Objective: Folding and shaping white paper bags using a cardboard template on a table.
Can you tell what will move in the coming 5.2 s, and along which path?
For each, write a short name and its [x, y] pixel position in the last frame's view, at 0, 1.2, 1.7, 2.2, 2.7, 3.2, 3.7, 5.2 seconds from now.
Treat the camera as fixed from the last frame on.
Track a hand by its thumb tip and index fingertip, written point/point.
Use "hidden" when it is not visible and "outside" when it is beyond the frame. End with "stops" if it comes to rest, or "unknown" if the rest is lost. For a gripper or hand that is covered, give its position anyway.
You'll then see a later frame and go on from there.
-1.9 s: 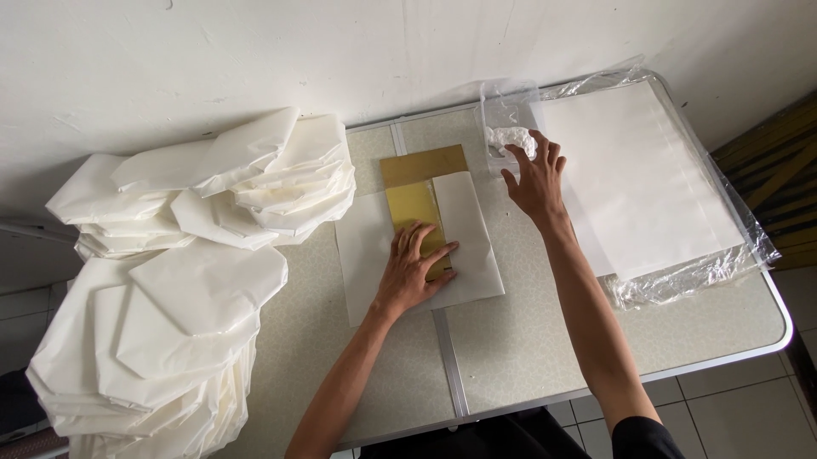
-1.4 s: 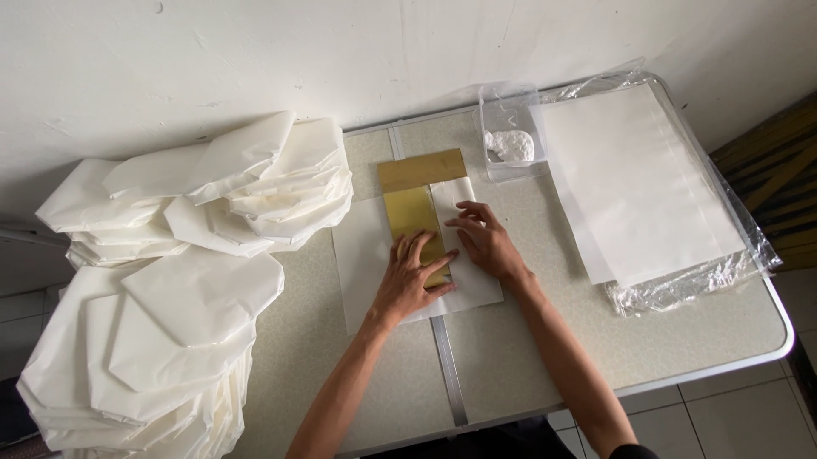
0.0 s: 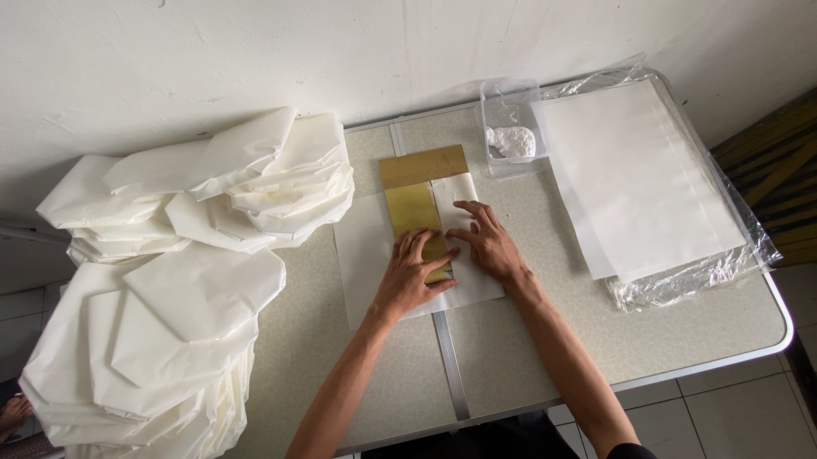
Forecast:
left hand: [457, 281]/[458, 255] [457, 281]/[458, 253] [457, 282]/[457, 252] [458, 281]/[457, 248] [442, 288]/[458, 254] [438, 284]/[456, 251] [439, 282]/[457, 250] [439, 284]/[442, 224]
right hand: [472, 223]/[448, 234] [471, 223]/[450, 235] [480, 218]/[466, 196] [471, 221]/[459, 200] [469, 224]/[457, 208] [506, 172]/[511, 148] [509, 172]/[521, 147] [480, 234]/[455, 246]

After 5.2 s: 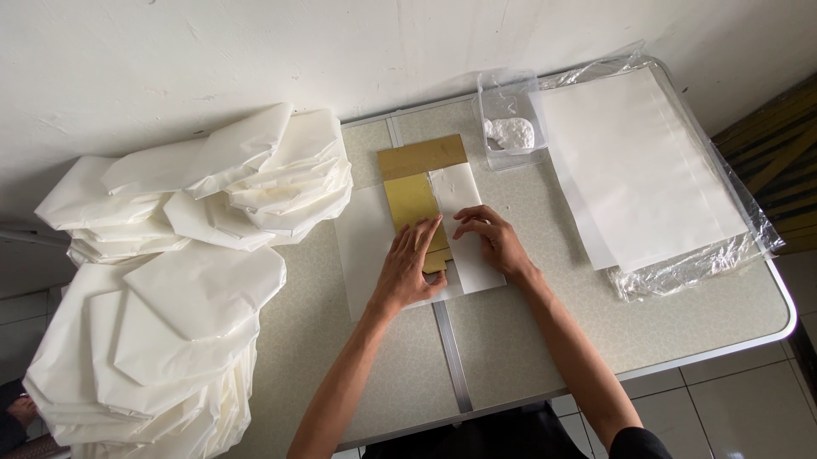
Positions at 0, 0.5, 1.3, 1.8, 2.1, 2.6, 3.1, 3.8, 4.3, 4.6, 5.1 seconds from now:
left hand: [440, 277]/[442, 217] [440, 276]/[442, 216] [439, 275]/[428, 240] stops
right hand: [481, 226]/[456, 238] [482, 228]/[454, 238] [489, 241]/[454, 243] [488, 238]/[453, 238] [483, 245]/[450, 246] [484, 248]/[451, 246] [480, 250]/[464, 240] [470, 268]/[459, 264] [462, 277]/[459, 271] [470, 286]/[460, 268] [466, 300]/[469, 290]

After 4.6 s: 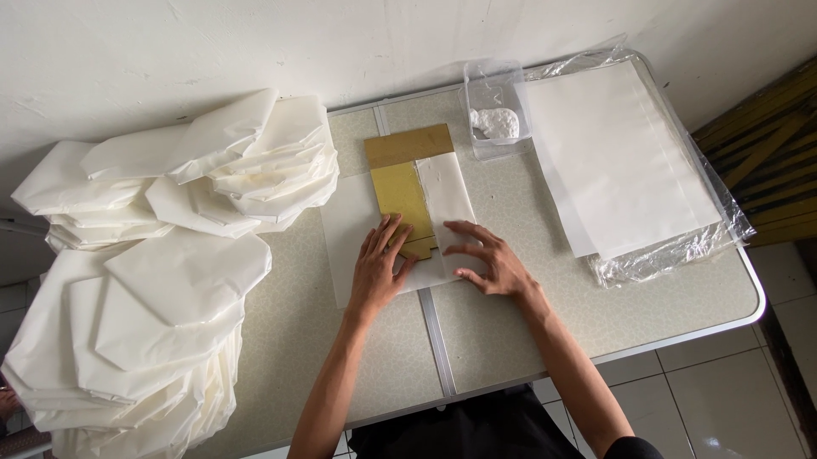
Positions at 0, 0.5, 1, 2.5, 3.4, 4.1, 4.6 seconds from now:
yellow-brown cardboard template: [407, 175] [408, 174] [409, 173] [407, 175] [409, 177] [412, 171] [416, 148]
left hand: [418, 256]/[413, 229] [418, 256]/[413, 228] [417, 256]/[413, 227] [416, 251]/[405, 219] [417, 258]/[396, 240] [400, 232]/[359, 195] [435, 217]/[413, 181]
right hand: [452, 273]/[443, 255] [449, 286]/[452, 277] [448, 268]/[449, 267] [475, 218]/[462, 204] [458, 207]/[453, 177] [435, 220]/[437, 183] [439, 224]/[441, 184]

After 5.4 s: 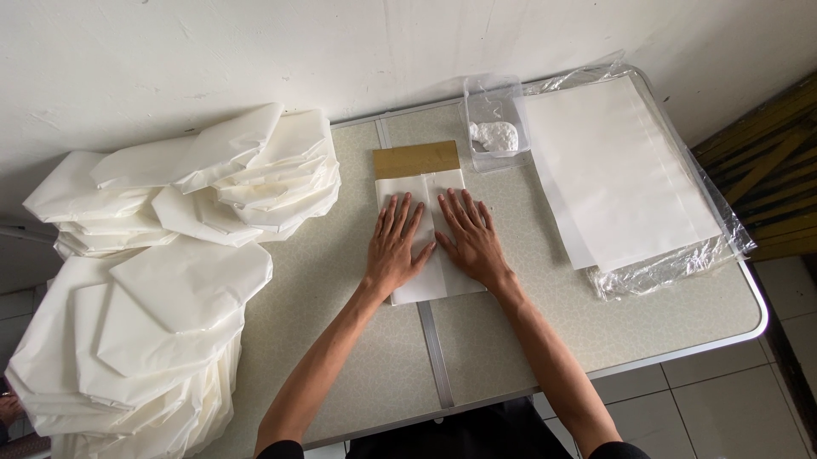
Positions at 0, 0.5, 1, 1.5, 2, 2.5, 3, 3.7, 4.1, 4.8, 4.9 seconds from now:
left hand: [435, 247]/[422, 206] [434, 247]/[422, 207] [442, 277]/[426, 213] [448, 288]/[433, 219] [436, 199]/[429, 176] [428, 176]/[419, 166] [416, 173]/[416, 162] [406, 183]/[407, 162] stops
right hand: [436, 234]/[438, 196] [436, 234]/[437, 198] [436, 235]/[439, 197] [435, 236]/[440, 196] [436, 236]/[440, 196] [429, 237]/[446, 188] [416, 175]/[452, 130] [381, 196]/[390, 136] [382, 234]/[401, 162] [387, 305]/[401, 222] [388, 316]/[400, 231]

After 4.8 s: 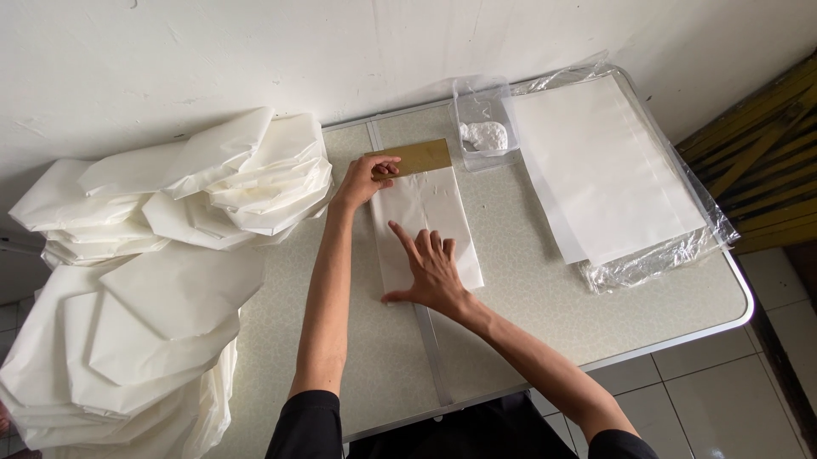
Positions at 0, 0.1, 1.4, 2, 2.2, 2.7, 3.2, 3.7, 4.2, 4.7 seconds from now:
left hand: [396, 185]/[400, 161] [396, 185]/[401, 160] [448, 172]/[405, 153] [417, 243]/[427, 237] [411, 252]/[418, 248] [424, 286]/[398, 259] [416, 290]/[400, 257] [437, 287]/[402, 256] [440, 244]/[430, 225] [435, 219]/[436, 220]
right hand: [382, 305]/[394, 223] [384, 316]/[393, 231] [468, 285]/[478, 226] [461, 249]/[435, 217] [443, 246]/[416, 218] [459, 297]/[444, 222] [462, 278]/[441, 222] [451, 264]/[429, 203] [443, 241]/[431, 189] [427, 258]/[432, 191]

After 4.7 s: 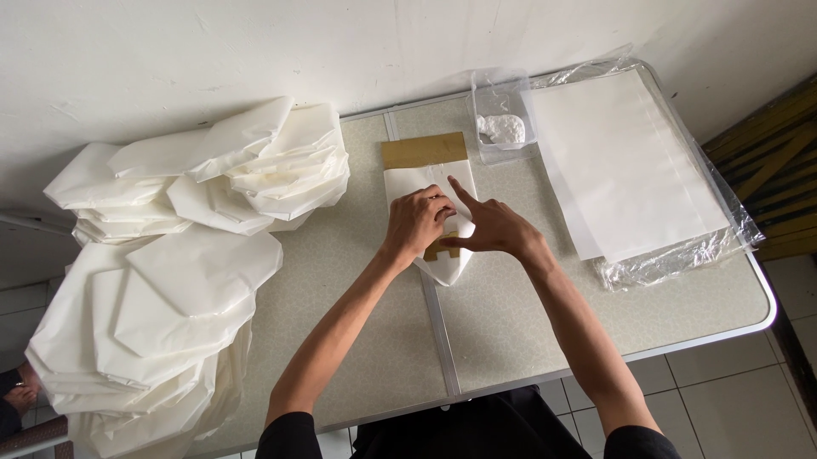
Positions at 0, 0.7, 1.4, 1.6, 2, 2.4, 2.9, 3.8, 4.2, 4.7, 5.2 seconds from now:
left hand: [451, 210]/[452, 212] [398, 266]/[421, 228] [414, 255]/[419, 229] [415, 256]/[420, 230] [423, 254]/[417, 229] [423, 235]/[415, 231] [424, 229]/[414, 227] [439, 223]/[416, 204] [441, 221]/[415, 203] [443, 201]/[416, 199] [444, 200]/[415, 199]
right hand: [442, 249]/[449, 182] [474, 240]/[464, 187] [459, 234]/[441, 233] [448, 234]/[429, 251] [461, 232]/[432, 230] [461, 226]/[461, 191] [462, 221]/[464, 217] [471, 221]/[473, 203] [462, 220]/[466, 192] [450, 196]/[464, 180] [470, 228]/[480, 189]

